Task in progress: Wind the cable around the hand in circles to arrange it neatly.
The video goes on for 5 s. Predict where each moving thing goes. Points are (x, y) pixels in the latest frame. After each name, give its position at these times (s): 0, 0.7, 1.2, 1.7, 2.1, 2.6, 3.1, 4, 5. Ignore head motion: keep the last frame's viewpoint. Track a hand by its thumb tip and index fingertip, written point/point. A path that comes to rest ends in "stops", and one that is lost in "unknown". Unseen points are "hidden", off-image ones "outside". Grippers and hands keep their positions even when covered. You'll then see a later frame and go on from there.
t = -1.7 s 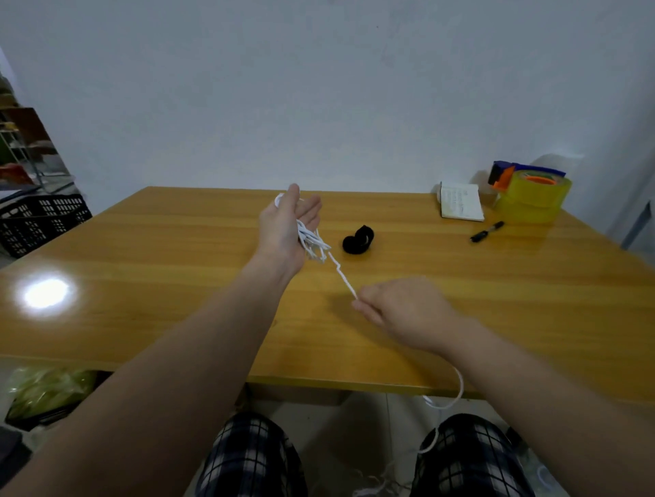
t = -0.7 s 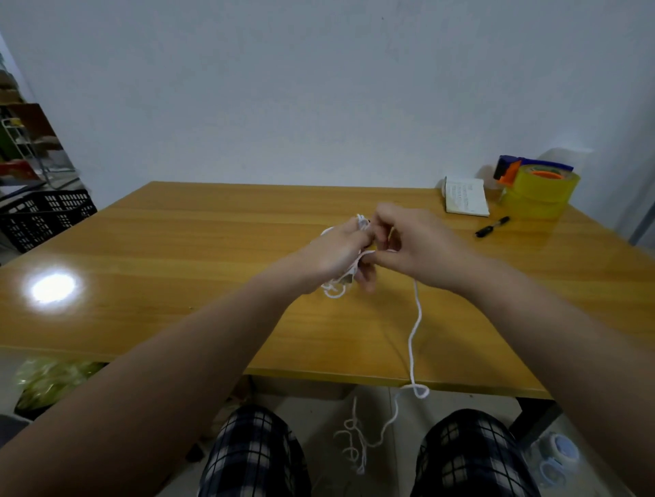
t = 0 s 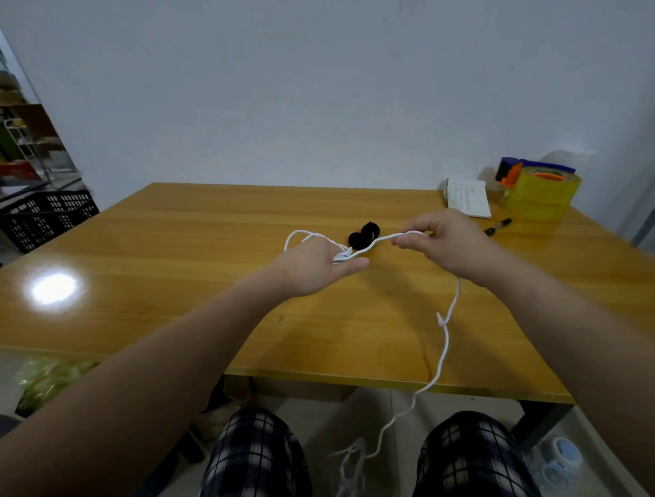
white cable: (343, 254) (330, 228) (325, 234) (354, 221) (314, 232) (356, 255) (338, 219) (350, 224) (357, 228)
left hand: (368, 260)/(331, 273) (308, 181)/(302, 219) (314, 169)/(338, 192) (351, 181)/(365, 178) (315, 191)/(320, 196) (381, 211)/(388, 251) (364, 213)/(327, 236) (345, 179)/(349, 195) (367, 188)/(385, 202)
right hand: (392, 234)/(390, 242) (398, 237)/(399, 244) (405, 236)/(413, 233) (366, 263)/(375, 272) (366, 286)/(348, 282) (370, 238)/(374, 228) (387, 230)/(382, 234) (374, 286)/(365, 286) (433, 217)/(416, 210)

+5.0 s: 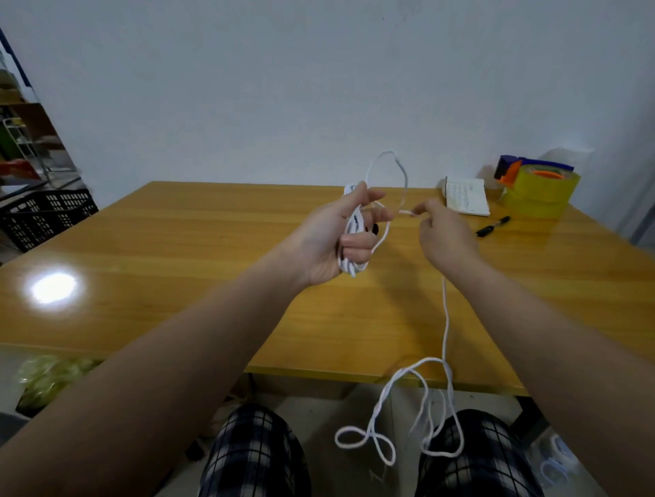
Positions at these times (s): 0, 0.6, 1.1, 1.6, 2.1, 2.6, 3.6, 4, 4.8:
white cable: (355, 225) (366, 245) (357, 243) (366, 251) (327, 243) (316, 222) (325, 175) (362, 185) (381, 191)
left hand: (365, 185)/(382, 199) (370, 193)/(350, 233) (343, 183)/(343, 213) (360, 186)/(349, 213) (318, 197)/(310, 217) (311, 194)/(320, 194) (376, 168)/(356, 202) (388, 203)/(352, 201) (364, 145)/(371, 195)
right hand: (431, 214)/(414, 208) (347, 221)/(341, 198) (359, 230)/(353, 228) (371, 197)/(368, 217) (345, 217)/(346, 215) (337, 234)/(326, 238) (349, 231)/(361, 236) (378, 198)/(392, 199) (356, 198)/(361, 176)

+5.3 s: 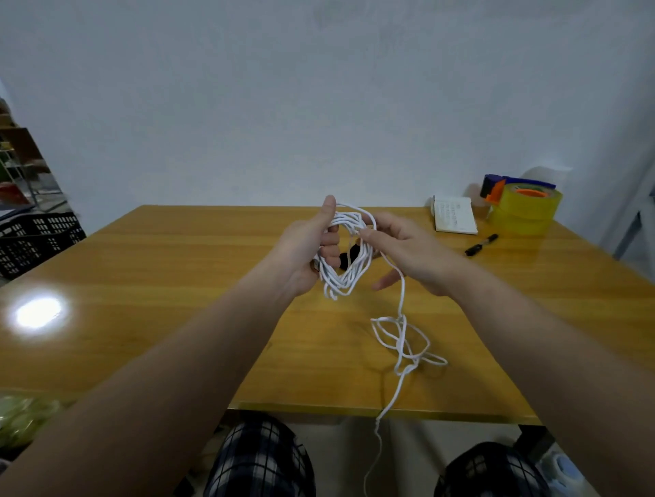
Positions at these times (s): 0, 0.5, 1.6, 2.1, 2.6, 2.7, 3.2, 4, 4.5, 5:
white cable: (358, 264) (351, 271) (277, 223) (315, 253) (337, 276) (330, 277) (347, 302) (319, 297) (321, 288) (328, 299)
left hand: (338, 197)/(332, 228) (342, 214)/(327, 245) (263, 180)/(262, 186) (331, 216)/(332, 243) (362, 274)/(335, 299) (354, 264)/(340, 301) (351, 265)/(332, 298) (303, 260)/(306, 281) (298, 247)/(302, 276) (308, 247)/(307, 280)
right hand: (360, 231)/(343, 223) (384, 218)/(388, 245) (365, 311)/(335, 290) (358, 265)/(343, 267) (357, 271)/(366, 272) (354, 277)/(369, 275) (411, 228)/(415, 264) (377, 252)/(369, 263) (407, 269)/(398, 261) (349, 308)/(348, 317)

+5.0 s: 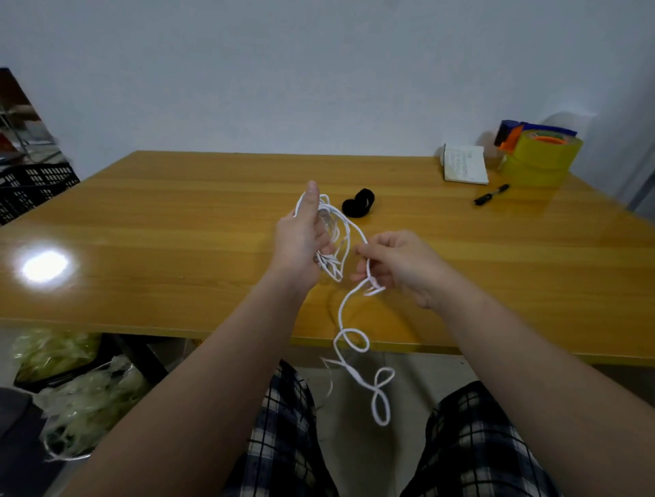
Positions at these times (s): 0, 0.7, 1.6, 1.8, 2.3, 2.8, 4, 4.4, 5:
white cable: (334, 238) (328, 222) (315, 207) (317, 210) (344, 210) (344, 228) (374, 261) (368, 258) (352, 259)
left hand: (314, 183)/(312, 217) (323, 171)/(338, 185) (295, 163)/(311, 164) (297, 165)/(313, 169) (337, 168)/(343, 167) (363, 197)/(365, 207) (368, 174)/(368, 225) (369, 177)/(352, 212) (341, 210)/(328, 239)
right hand: (355, 248)/(354, 256) (367, 247)/(375, 258) (384, 249)/(371, 262) (363, 236)/(375, 265) (344, 260)/(344, 264) (370, 231)/(366, 235) (353, 233)/(358, 239) (368, 223)/(366, 231) (358, 258)/(366, 240)

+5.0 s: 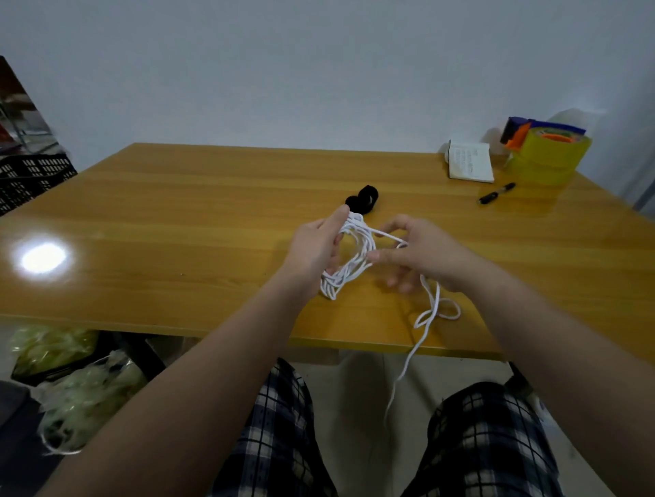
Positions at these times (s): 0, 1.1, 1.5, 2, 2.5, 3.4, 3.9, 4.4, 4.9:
white cable: (356, 258) (320, 221) (349, 214) (350, 231) (347, 272) (370, 260) (365, 262) (381, 265) (335, 212)
left hand: (346, 207)/(332, 237) (301, 175)/(318, 185) (331, 179)/(337, 182) (364, 198)/(352, 204) (373, 229)/(371, 240) (390, 238)/(375, 248) (393, 233)/(368, 251) (410, 236)/(386, 257) (333, 169)/(329, 194)
right hand: (363, 257)/(370, 238) (374, 269)/(358, 253) (380, 270)/(343, 257) (381, 251)/(361, 239) (377, 253)/(375, 249) (405, 210)/(405, 205) (393, 257)/(388, 231) (403, 219)/(440, 246) (431, 194)/(421, 201)

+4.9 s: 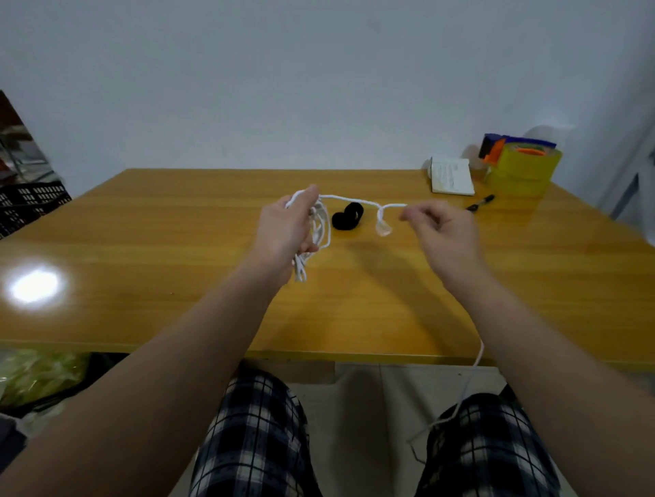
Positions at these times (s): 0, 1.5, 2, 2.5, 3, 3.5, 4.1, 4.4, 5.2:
white cable: (317, 227) (356, 218) (344, 219) (336, 223) (339, 225) (368, 252) (327, 230) (318, 224) (334, 249)
left hand: (314, 188)/(311, 211) (343, 170)/(337, 200) (314, 171)/(310, 203) (309, 179)/(304, 212) (314, 180)/(309, 212) (350, 202)/(338, 235) (299, 184)/(309, 201) (291, 185)/(299, 202) (319, 202)/(321, 219)
right hand: (406, 208)/(398, 215) (371, 243)/(363, 238) (383, 240)/(375, 226) (375, 246)/(372, 250) (372, 253)/(369, 266) (417, 202)/(407, 229) (340, 286)/(346, 278) (375, 240)/(372, 238) (391, 225)/(392, 240)

